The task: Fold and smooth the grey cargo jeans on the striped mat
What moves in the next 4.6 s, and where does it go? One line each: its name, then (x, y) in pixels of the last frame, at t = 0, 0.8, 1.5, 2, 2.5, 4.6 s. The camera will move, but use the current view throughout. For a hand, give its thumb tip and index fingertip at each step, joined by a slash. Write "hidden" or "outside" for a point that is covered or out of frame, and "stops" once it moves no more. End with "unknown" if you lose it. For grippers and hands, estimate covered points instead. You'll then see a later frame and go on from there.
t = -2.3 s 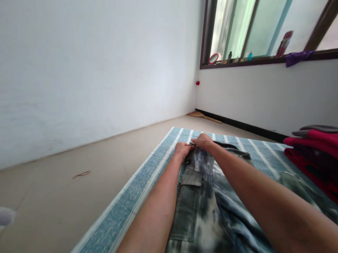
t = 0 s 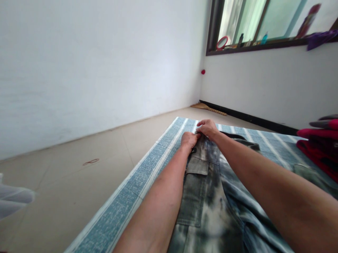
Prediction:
grey mottled cargo jeans: (223, 198) (223, 198) (223, 199) (223, 199) (223, 200) (219, 184)
right hand: (197, 130)/(197, 128) (197, 131)/(198, 129) (197, 132)/(198, 129) (198, 134)/(198, 129) (199, 132)/(198, 128) (210, 155)/(207, 151)

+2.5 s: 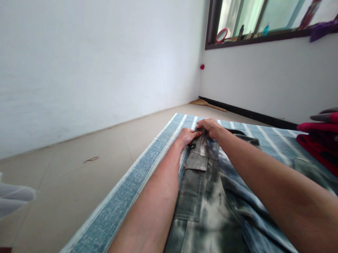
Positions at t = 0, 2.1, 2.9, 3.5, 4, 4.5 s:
grey mottled cargo jeans: (222, 195) (218, 180) (218, 182) (221, 181) (222, 184) (229, 188)
left hand: (204, 133)/(199, 139) (194, 129)/(190, 130) (206, 142)/(196, 137) (198, 132)/(194, 131) (198, 126)/(193, 123) unknown
right hand: (197, 128)/(197, 124) (209, 151)/(206, 147) (224, 160)/(222, 155) (225, 158)/(225, 156) stops

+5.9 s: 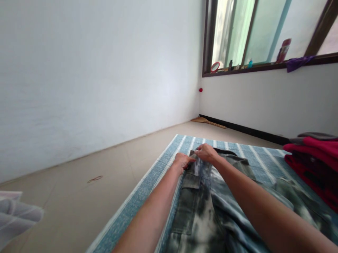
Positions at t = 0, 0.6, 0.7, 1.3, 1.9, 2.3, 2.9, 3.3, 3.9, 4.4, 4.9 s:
grey mottled cargo jeans: (215, 208) (218, 213) (218, 214) (220, 215) (219, 216) (217, 215) (217, 210) (220, 206) (224, 204) (223, 212) (222, 225)
left hand: (193, 155)/(192, 158) (197, 161)/(193, 159) (198, 162)/(193, 159) (199, 162)/(195, 162) (195, 164)/(193, 158) (196, 163)/(199, 162) (196, 161)/(199, 161) (197, 161)/(196, 161) (198, 155)/(197, 155) (205, 156)/(199, 154) (216, 187)/(202, 172)
right hand: (196, 153)/(198, 156) (191, 152)/(194, 152) (191, 152)/(194, 152) (192, 150)/(193, 151) (193, 151)/(192, 148) (196, 149)/(194, 145) (204, 164)/(199, 164) (223, 189)/(219, 186) (228, 187)/(229, 182) (229, 188)/(231, 184) (230, 190)/(232, 187)

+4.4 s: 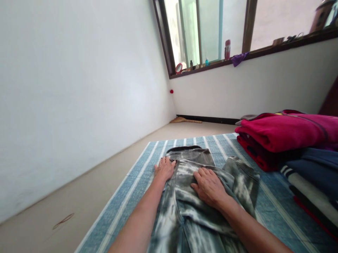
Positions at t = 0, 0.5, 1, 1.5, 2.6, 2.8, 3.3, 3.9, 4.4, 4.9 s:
grey mottled cargo jeans: (193, 207) (190, 219) (197, 244) outside outside outside outside (195, 231) (196, 233) (201, 238)
left hand: (174, 160)/(171, 159) (181, 187)/(171, 177) (182, 231)/(170, 208) outside outside outside outside (183, 209)/(171, 196) (184, 209)/(172, 196) (182, 207)/(171, 193)
right hand: (193, 184)/(195, 179) (194, 185)/(197, 181) (198, 204)/(197, 197) outside (198, 227)/(185, 225) (192, 227)/(187, 228) (195, 230)/(185, 229) (198, 233)/(189, 224) (197, 232)/(185, 224) (197, 224)/(186, 217)

